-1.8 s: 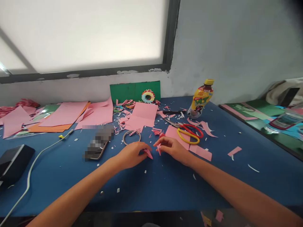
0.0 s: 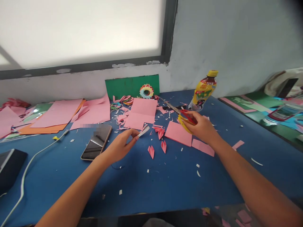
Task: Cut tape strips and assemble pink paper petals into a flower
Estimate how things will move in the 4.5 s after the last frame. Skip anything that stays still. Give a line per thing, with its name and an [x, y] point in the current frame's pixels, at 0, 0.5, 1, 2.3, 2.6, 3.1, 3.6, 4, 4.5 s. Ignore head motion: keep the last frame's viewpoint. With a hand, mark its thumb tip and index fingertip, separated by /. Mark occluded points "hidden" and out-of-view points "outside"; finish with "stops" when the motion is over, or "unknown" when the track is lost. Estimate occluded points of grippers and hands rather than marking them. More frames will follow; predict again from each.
red and yellow scissors: [181, 114] [170, 126] [169, 127] [165, 132] [164, 131] [166, 129] [164, 132] [163, 134] [169, 127]
thin white tape roll: [142, 132] [140, 132] [138, 134] [134, 126] [134, 126] [135, 125] [135, 139] stops
left hand: [138, 137]/[140, 137] [138, 134]/[140, 126] [139, 135]/[140, 128] [135, 133]/[135, 134] [135, 134]/[135, 135] [134, 134]/[136, 136] [134, 128]/[136, 128] [135, 131]/[136, 135] [131, 132]/[132, 133]
right hand: [181, 121]/[184, 115] [172, 131]/[173, 124] [172, 133]/[171, 125] [170, 137]/[169, 127] [169, 136]/[167, 129] [170, 134]/[169, 126] [169, 137]/[169, 127] [167, 138]/[169, 129] [171, 132]/[174, 122]

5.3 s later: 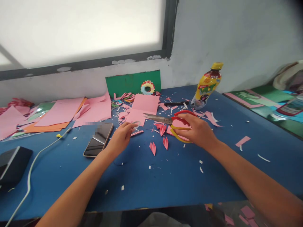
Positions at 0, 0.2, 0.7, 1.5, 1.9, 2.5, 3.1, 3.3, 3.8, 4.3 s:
red and yellow scissors: [171, 122] [171, 123] [170, 123] [165, 130] [164, 131] [164, 129] [167, 124] [165, 126] [164, 129] [160, 136]
thin white tape roll: [134, 125] [134, 125] [133, 125] [130, 134] [131, 134] [133, 132] [130, 132] [128, 132] [125, 135] hidden
left hand: [133, 129]/[139, 126] [131, 127]/[135, 124] [131, 125]/[127, 120] [139, 131]/[133, 124] [140, 132]/[135, 124] [139, 133]/[138, 122] [130, 128]/[132, 124] [132, 126]/[132, 122] [134, 125]/[126, 116] [135, 128]/[125, 128]
right hand: [173, 128]/[176, 117] [173, 129]/[176, 118] [173, 129]/[175, 118] [170, 136]/[168, 126] [169, 137]/[167, 127] [167, 135]/[166, 128] [169, 129]/[169, 124] [168, 131]/[168, 126] [163, 141]/[166, 129] [162, 145]/[162, 133]

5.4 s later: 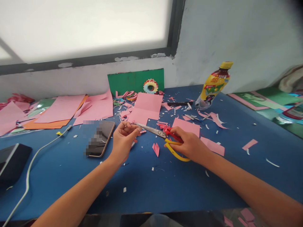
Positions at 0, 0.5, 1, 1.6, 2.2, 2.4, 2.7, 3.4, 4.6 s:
red and yellow scissors: [167, 136] [166, 135] [172, 128] [169, 136] [190, 119] [189, 119] [197, 122] stops
small white tape strip: hidden hidden hidden hidden [151, 133] [157, 137] [160, 142] [162, 141] [161, 135]
left hand: [142, 129]/[131, 128] [141, 129]/[132, 127] [132, 123]/[123, 117] [138, 130]/[140, 120] [145, 134]/[142, 120] [149, 140]/[148, 125] [153, 143]/[153, 129] [155, 144]/[153, 128] [158, 142]/[150, 126]
right hand: [167, 143]/[170, 136] [166, 143]/[169, 133] [172, 136]/[176, 127] [170, 141]/[171, 130] [189, 122]/[194, 118] [183, 123]/[182, 120] [165, 141]/[164, 142] [168, 142]/[168, 143] [162, 142]/[166, 138]

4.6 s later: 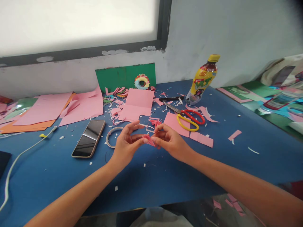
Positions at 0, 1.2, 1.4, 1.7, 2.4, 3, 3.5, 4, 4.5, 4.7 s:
folded pink paper petal: [149, 140] [145, 137] [145, 137] [147, 139] [149, 141] [151, 145] [153, 148] [152, 153] stops
small white tape strip: [143, 125] [140, 125] [141, 126] [143, 128] [145, 130] [147, 130] [152, 132] [158, 150] [158, 155] [158, 154]
left hand: [147, 139]/[139, 123] [146, 138]/[136, 124] [147, 140]/[137, 126] [148, 141]/[138, 126] [151, 145]/[141, 129] [151, 144]/[143, 128] [153, 147]/[147, 128] [152, 147]/[151, 138] stops
right hand: [151, 138]/[155, 134] [151, 140]/[148, 143] [151, 140]/[149, 143] [150, 141]/[150, 145] [150, 141]/[150, 144] [152, 141]/[154, 147] [155, 134]/[156, 135] [162, 152]/[166, 150] [161, 156]/[164, 158] [161, 156]/[165, 157]

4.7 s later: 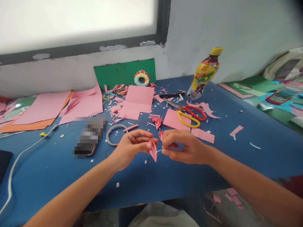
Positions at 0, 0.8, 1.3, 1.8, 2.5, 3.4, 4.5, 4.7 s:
folded pink paper petal: [152, 150] [154, 151] [154, 150] [153, 148] [155, 149] [146, 141] [154, 152] [152, 151]
left hand: [153, 145]/[151, 137] [154, 146]/[153, 137] [155, 146]/[154, 138] [155, 143]/[153, 137] [158, 146]/[155, 141] [150, 138]/[150, 132] [156, 156]/[155, 148] [155, 157]/[153, 144]
right hand: [162, 152]/[166, 153] [161, 153]/[160, 154] [158, 149]/[155, 148] [157, 146]/[157, 145] [155, 143]/[159, 141] [181, 115]/[183, 114] [154, 168]/[154, 172] [156, 168]/[153, 169]

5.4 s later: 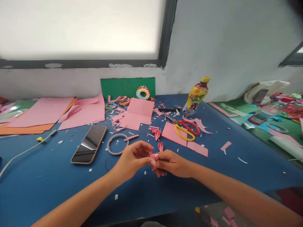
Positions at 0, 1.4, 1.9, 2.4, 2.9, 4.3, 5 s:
folded pink paper petal: [154, 160] [134, 135] [134, 134] [144, 144] [145, 149] [151, 148] [150, 149]
left hand: [158, 161]/[153, 153] [140, 136]/[135, 129] [136, 130]/[135, 126] [147, 144]/[146, 141] [149, 147]/[148, 144] [154, 150]/[153, 141] [154, 151]/[153, 144]
right hand: [153, 163]/[154, 172] [177, 120]/[176, 129] [183, 117]/[183, 124] [221, 104]/[210, 106] [192, 122]/[187, 124] [171, 138]/[176, 140] [172, 140]/[179, 142]

